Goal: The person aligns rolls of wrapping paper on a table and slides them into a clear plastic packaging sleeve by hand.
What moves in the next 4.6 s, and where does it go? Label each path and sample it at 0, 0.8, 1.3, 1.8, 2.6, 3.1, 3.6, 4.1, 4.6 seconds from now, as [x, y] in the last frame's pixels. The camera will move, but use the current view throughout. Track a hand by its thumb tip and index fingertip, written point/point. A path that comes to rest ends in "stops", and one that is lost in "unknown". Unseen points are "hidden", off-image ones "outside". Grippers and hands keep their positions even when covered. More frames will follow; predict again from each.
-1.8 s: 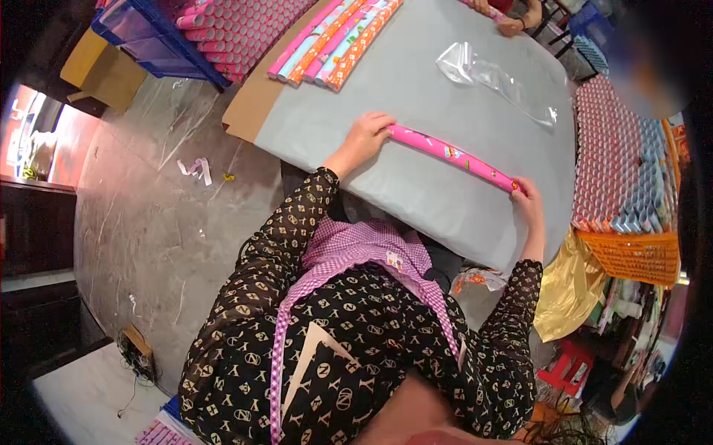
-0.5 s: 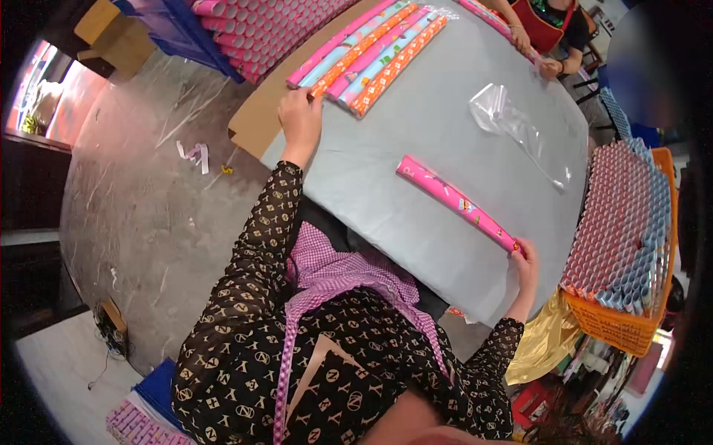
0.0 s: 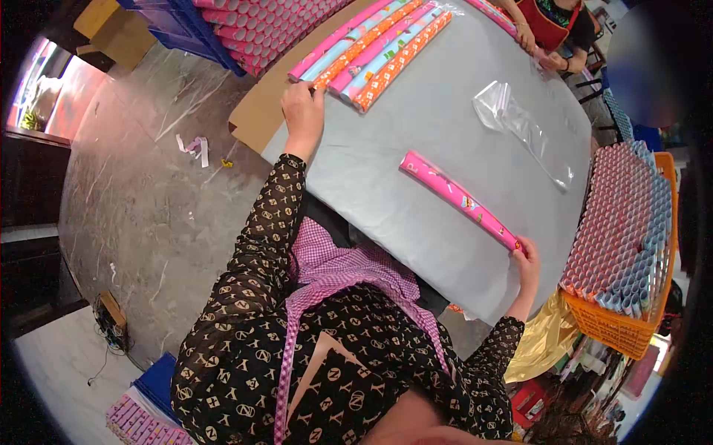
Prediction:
pink patterned wrapping paper roll: [465, 199] [461, 201] [473, 211] [470, 206] [496, 209] [497, 206] [495, 204] [497, 203] [503, 207]
left hand: [320, 89]/[313, 87] [326, 84]/[302, 67] [325, 77]/[303, 57] [419, 176]/[424, 143] [428, 160]/[429, 152] [431, 161]/[432, 153] [432, 159]/[434, 152] [428, 157]/[431, 149] [435, 161]/[435, 154]
right hand: [515, 252]/[517, 238] [515, 253]/[517, 240] [514, 253]/[516, 241] [514, 250]/[515, 237] [526, 243]/[528, 231] [526, 235]/[530, 224] [525, 236]/[536, 226] [526, 237]/[538, 228] [533, 240]/[544, 234]

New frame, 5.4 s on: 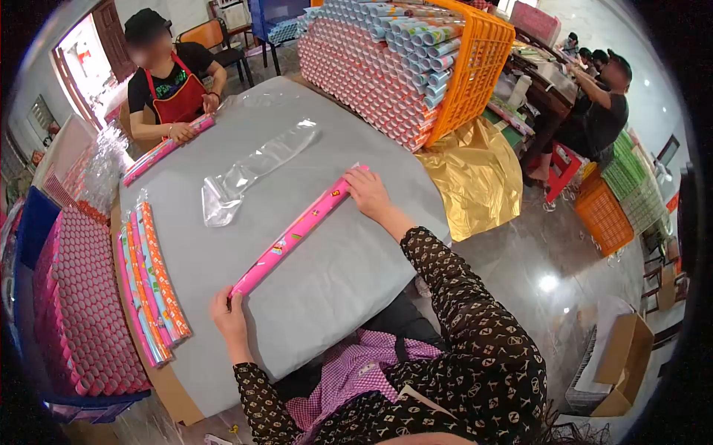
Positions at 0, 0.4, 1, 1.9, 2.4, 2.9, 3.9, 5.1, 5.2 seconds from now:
right hand: [349, 189]/[345, 176] [349, 189]/[345, 176] [351, 186]/[347, 175] [387, 109]/[384, 101] [384, 18]/[385, 15] outside outside/[344, 0] [311, 17]/[306, 9] [300, 21]/[294, 12]

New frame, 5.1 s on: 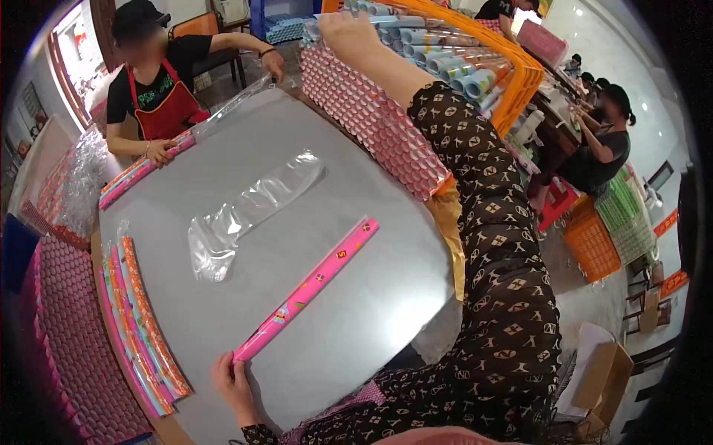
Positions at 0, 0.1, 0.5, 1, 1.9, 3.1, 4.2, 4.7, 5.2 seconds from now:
pink patterned wrapping paper roll: [312, 288] [311, 288] [305, 291] [294, 310] [294, 310] [293, 307] [296, 301] stops
light blue patterned wrapping paper roll: [381, 20] [377, 22] [384, 82] [389, 176] [309, 276] [303, 309] [310, 306] stops
left hand: [240, 364]/[232, 356] [240, 363]/[231, 355] [238, 362]/[230, 356] [238, 360]/[231, 354] [233, 360]/[228, 348] [254, 370]/[237, 355] stops
right hand: [331, 34]/[326, 23] [318, 41]/[312, 27] [335, 25]/[316, 1] [566, 122]/[546, 96] [378, 215]/[375, 222] [364, 222]/[374, 238] [308, 331]/[279, 310] stops

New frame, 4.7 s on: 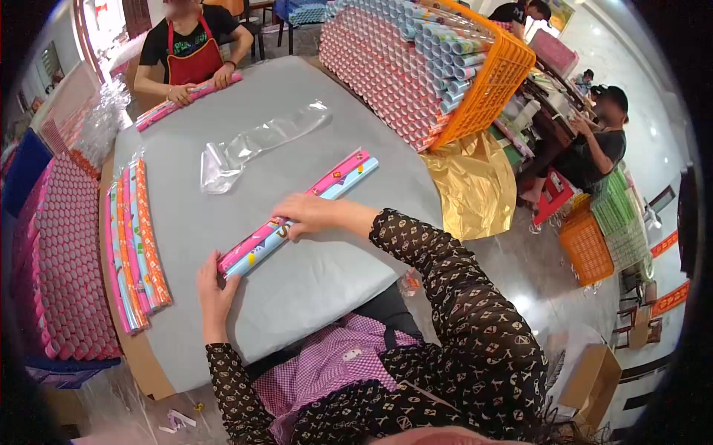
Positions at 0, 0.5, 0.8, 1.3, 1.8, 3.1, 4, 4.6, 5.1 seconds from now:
right hand: [295, 243]/[276, 222] [294, 242]/[275, 221] [312, 175]/[301, 146] [398, 47]/[393, 35] [408, 42]/[403, 33] [402, 41]/[403, 39] [368, 29]/[366, 29] [392, 44]/[383, 27] [398, 45]/[389, 25]

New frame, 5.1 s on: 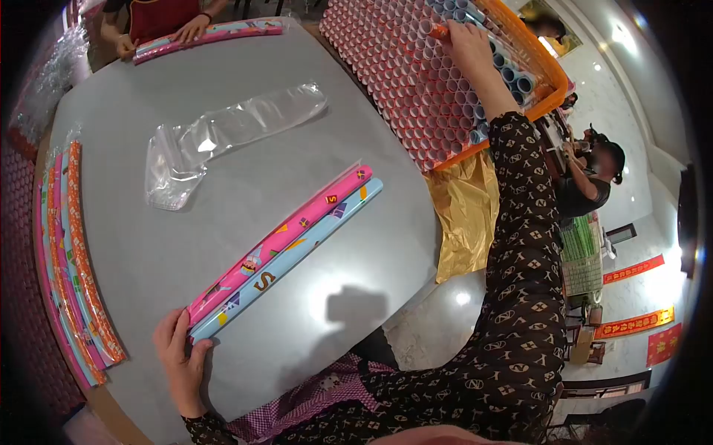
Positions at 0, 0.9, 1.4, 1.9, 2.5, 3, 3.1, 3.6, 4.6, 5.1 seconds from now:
pink patterned wrapping paper roll: [283, 237] [286, 235] [282, 241] [272, 253] [266, 266] [262, 266] [262, 267] [259, 272] [259, 272] [262, 278]
light blue patterned wrapping paper roll: [290, 257] [292, 256] [288, 262] [283, 271] [276, 282] [272, 278] [272, 279] [270, 285] [270, 285] [271, 292]
orange patterned wrapping paper roll: [451, 32] [440, 32] [370, 17] [352, 54] [336, 238] [301, 244] [304, 245] [301, 238] stops
left hand: [214, 342]/[184, 313] [213, 342]/[184, 313] [206, 340]/[184, 313] [205, 337]/[184, 313] [204, 334]/[184, 312] [203, 331]/[186, 307] [205, 331]/[186, 307] [207, 333]/[188, 310] [207, 333]/[190, 307] [236, 360]/[192, 313]
right hand: [444, 45]/[444, 18] [385, 23]/[390, 15] [264, 21]/[268, 10] unknown

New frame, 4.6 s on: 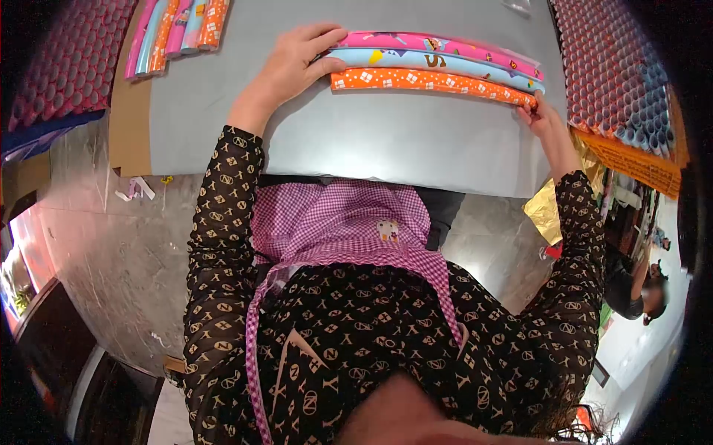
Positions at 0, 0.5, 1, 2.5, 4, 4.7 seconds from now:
pink patterned wrapping paper roll: [444, 46] [450, 47] [454, 49] [460, 57] [483, 76] [489, 79]
light blue patterned wrapping paper roll: [443, 62] [447, 64] [449, 64] [458, 72] [480, 91] [485, 94]
orange patterned wrapping paper roll: [442, 82] [441, 83] [440, 82] [453, 89] [480, 109] [482, 110]
left hand: [338, 64]/[342, 32] [346, 105]/[348, 32] [354, 94]/[350, 33] [349, 82]/[346, 31] [365, 56]/[352, 35] [385, 65]/[373, 56]
right hand: [534, 88]/[527, 97] [533, 86]/[526, 95] [531, 85]/[526, 93] [377, 94]/[374, 32] [391, 108]/[396, 50] [382, 110]/[390, 63]

